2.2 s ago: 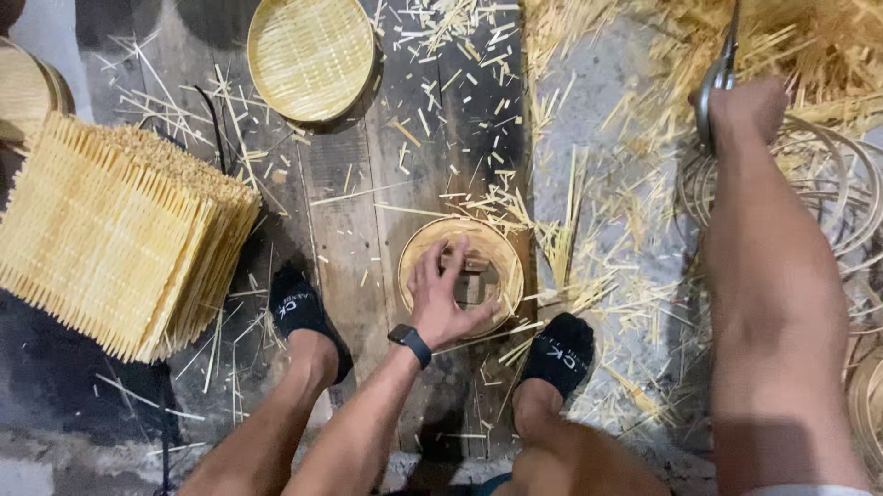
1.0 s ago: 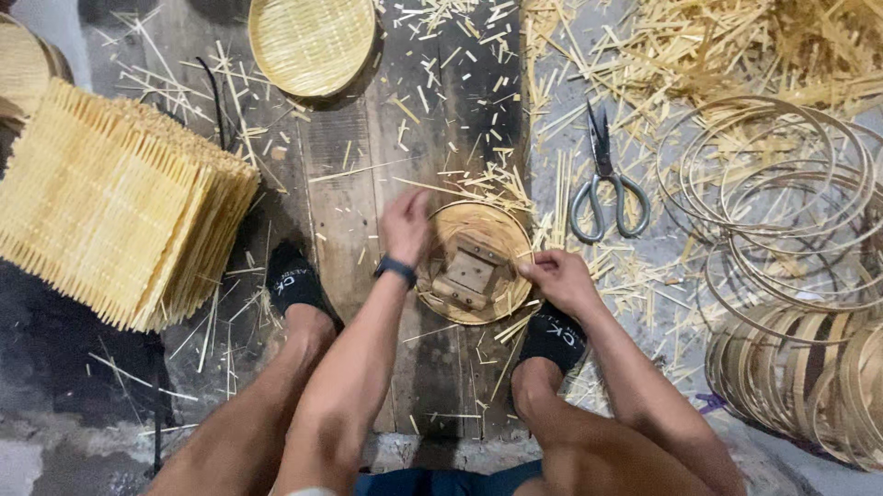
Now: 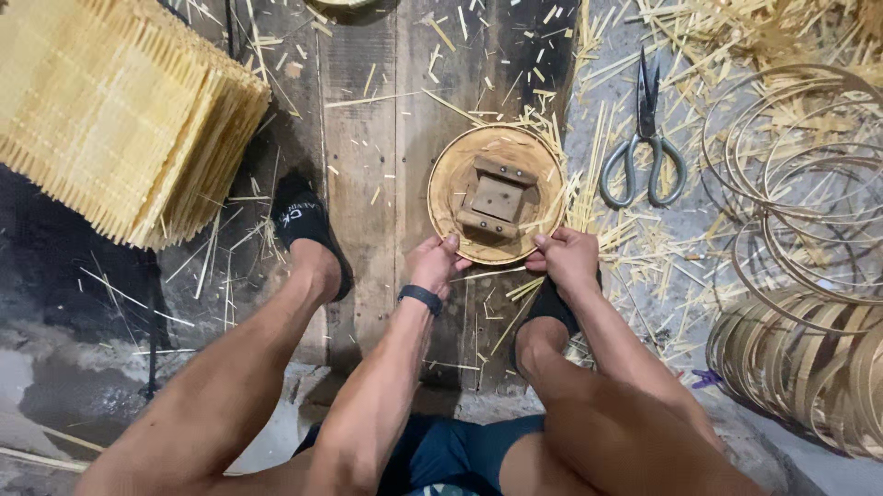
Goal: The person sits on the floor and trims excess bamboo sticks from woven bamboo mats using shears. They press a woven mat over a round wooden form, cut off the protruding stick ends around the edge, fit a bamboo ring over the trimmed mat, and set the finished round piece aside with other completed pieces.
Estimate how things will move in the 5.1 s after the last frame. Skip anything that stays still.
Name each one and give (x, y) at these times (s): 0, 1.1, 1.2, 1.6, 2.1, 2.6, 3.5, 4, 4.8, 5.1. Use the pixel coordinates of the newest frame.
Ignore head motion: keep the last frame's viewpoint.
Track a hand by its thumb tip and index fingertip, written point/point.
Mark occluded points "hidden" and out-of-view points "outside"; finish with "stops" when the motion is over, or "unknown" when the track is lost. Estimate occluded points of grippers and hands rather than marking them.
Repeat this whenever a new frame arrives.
round wooden form with handle: (497, 194) (490, 225) (543, 208) (665, 205) (662, 242) (659, 241) (503, 171) (503, 171) hidden hidden
round woven bamboo tray: (497, 194) (452, 228) (468, 215) (470, 205) outside outside stops
woven bamboo mat: (94, 113) (94, 113) (94, 113) (94, 113) (94, 113) (94, 113) (94, 113) (87, 90) (503, 180) (491, 185)
left hand: (455, 235)/(461, 231) (409, 181)/(425, 184) (394, 171)/(411, 174) (515, 263)/(525, 230) (368, 46)/(380, 15) (362, 36)/(370, 6) (234, 134)/(157, 77) (126, 119)/(113, 98) (437, 182)/(413, 162) (422, 188)/(413, 171)
right hand: (538, 235)/(534, 240) (483, 263)/(512, 183) (540, 244)/(577, 167) (668, 224)/(716, 185) (662, 261)/(703, 226) (659, 268)/(704, 230) (579, 206)/(566, 218) (600, 214)/(585, 220) (566, 190)/(571, 175) (567, 193)/(583, 175)

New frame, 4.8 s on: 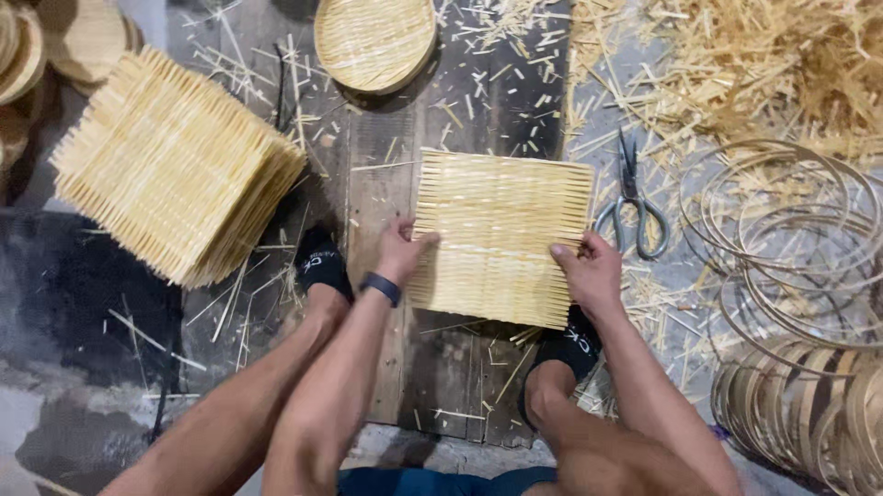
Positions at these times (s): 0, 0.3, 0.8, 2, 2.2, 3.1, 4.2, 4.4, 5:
thin bamboo ring: hidden hidden hidden (574, 388) (530, 269) (496, 215) (500, 233) stops
left hand: (439, 240)/(418, 222) (426, 245)/(418, 230) (392, 212)/(353, 189) (482, 205)/(497, 284) (436, 185)/(473, 201) (405, 190)/(417, 184) (438, 224)/(429, 216) stops
right hand: (556, 248)/(560, 235) (557, 251)/(571, 236) (763, 258)/(768, 265) (504, 299)/(505, 280) (612, 177)/(600, 172) (578, 215)/(588, 206) (568, 230)/(576, 220) (569, 231)/(578, 221) (562, 232)/(569, 221)

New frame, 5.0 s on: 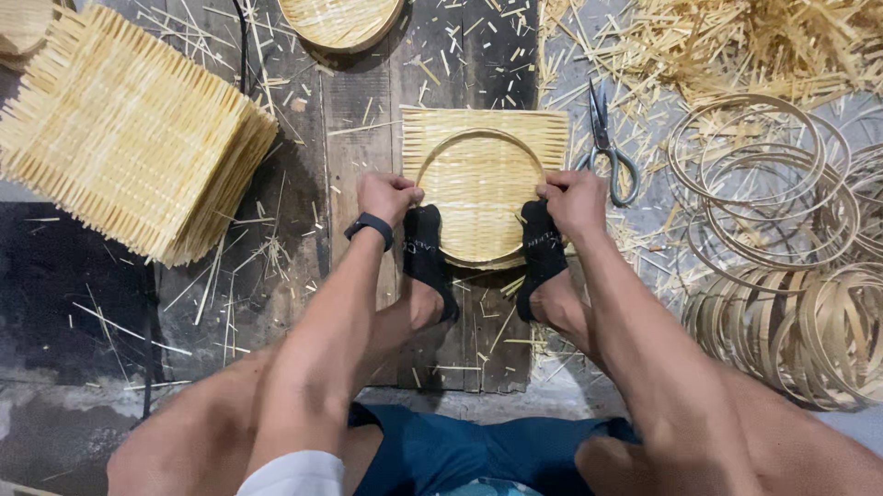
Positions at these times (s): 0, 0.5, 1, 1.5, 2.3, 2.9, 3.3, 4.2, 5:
metal shears: (603, 147) (603, 147) (603, 147) (603, 147) (603, 147) (597, 162) (610, 182) (561, 209) (543, 174)
round wooden form with handle: hidden hidden hidden hidden (475, 185) (459, 192) (469, 198) (478, 189) (487, 201)
woven bamboo mat: (483, 187) (499, 184) (485, 203) (483, 210) (480, 185) (465, 195) (475, 195) (482, 192) (486, 203)
left hand: (420, 189)/(410, 183) (481, 133)/(483, 134) (480, 130)/(480, 136) (477, 135)/(468, 147) (460, 231)/(468, 221) (487, 203)/(426, 155) (490, 229)/(461, 154) (520, 213)/(480, 151) (507, 235)/(502, 167)
right hand: (540, 187)/(545, 176) (449, 263)/(451, 216) (502, 137)/(498, 136) (511, 133)/(514, 160) (656, 185)/(668, 187) (582, 204)/(604, 186) (572, 214)/(576, 230) (561, 235)/(591, 222) (566, 198)/(590, 186)

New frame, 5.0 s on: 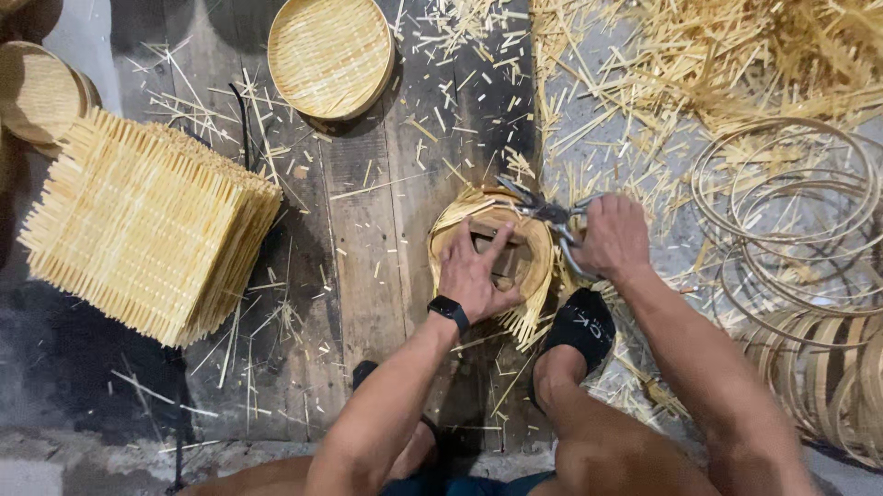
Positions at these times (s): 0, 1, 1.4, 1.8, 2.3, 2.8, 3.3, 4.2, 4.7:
metal shears: (555, 215) (564, 218) (548, 214) (545, 213) (551, 215) (558, 224) (556, 217) (580, 223) (542, 217)
left hand: (518, 287)/(506, 218) (531, 281)/(511, 217) (519, 301)/(529, 239) (531, 270)/(472, 218) (519, 302)/(507, 229) (518, 287)/(505, 221) (508, 301)/(525, 234) (530, 286)/(510, 222) (512, 308)/(525, 249)
right hand: (582, 237)/(607, 223) (588, 231)/(605, 213) (582, 230)/(607, 216) (581, 226)/(603, 208) (588, 228)/(598, 213) (590, 246)/(604, 230) (593, 225)/(608, 218) (590, 219)/(606, 212) (576, 223)/(589, 216)

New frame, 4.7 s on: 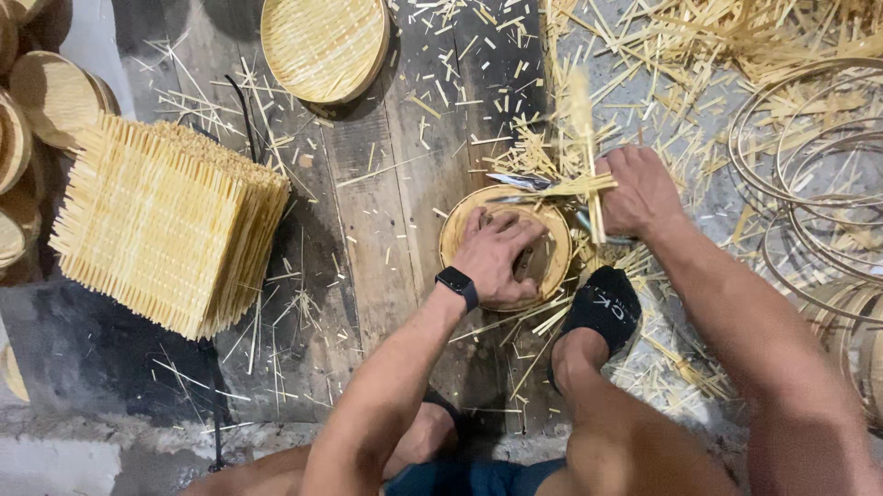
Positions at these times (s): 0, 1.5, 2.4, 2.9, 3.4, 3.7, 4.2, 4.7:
metal shears: (559, 189) (654, 153) stops
round wooden form with handle: (508, 248) (508, 262) (515, 232) (491, 226) (492, 258) (490, 263) (507, 242) (556, 233)
woven bamboo mat: (505, 248) (512, 260) (514, 234) (488, 229) (487, 260) (493, 262) (485, 247) (481, 241)
left hand: (528, 288)/(540, 225) (457, 232)/(453, 229) (480, 273)/(488, 267) (406, 225)/(432, 212) (425, 243)/(451, 236) (419, 249)/(444, 244) (416, 223)/(445, 221) (419, 213)/(434, 220)
right hand: (598, 193)/(613, 185) (564, 265)/(569, 261) (557, 266)/(553, 269) (520, 290)/(477, 212) (478, 328)/(450, 237) (485, 307)/(460, 242) (499, 275)/(524, 198) (551, 273)/(592, 187)

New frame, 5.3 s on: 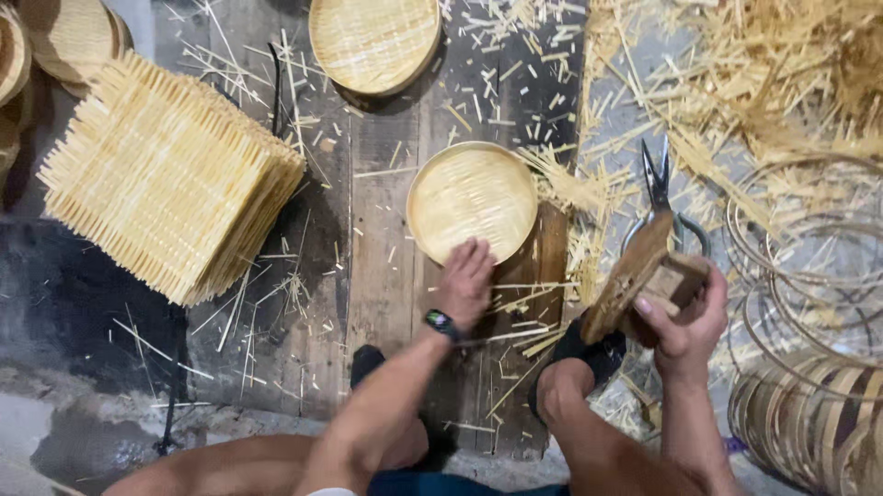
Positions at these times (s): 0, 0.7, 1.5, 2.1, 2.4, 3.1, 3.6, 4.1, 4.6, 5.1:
round wooden form with handle: (646, 280) (681, 317) (534, 243) (504, 228) (504, 228) hidden hidden hidden hidden hidden
woven bamboo mat: (472, 205) (373, 16) stops
woven bamboo mat: (155, 178) (155, 178) (155, 178) (145, 167) (113, 133) (497, 250) (509, 267) stops
thin bamboo ring: hidden hidden hidden hidden hidden hidden hidden (869, 325) (607, 486) (559, 378)
left hand: (482, 273)/(493, 251) (383, 107)/(393, 81) (473, 213)/(476, 207) (236, 204)/(186, 173) (208, 209)/(196, 178) (426, 243)/(423, 235) (383, 241)/(362, 222) (598, 329)/(613, 292) (515, 332)/(539, 362) (487, 248)/(502, 303)
right hand: (644, 301)/(695, 259) (680, 328)/(726, 297) (605, 236)/(573, 230) (583, 264)/(567, 267) (595, 256)/(577, 255) (554, 256)/(566, 249) (802, 293)/(797, 269) (807, 321)/(808, 312) (561, 399)/(599, 383) (513, 299)/(533, 269)

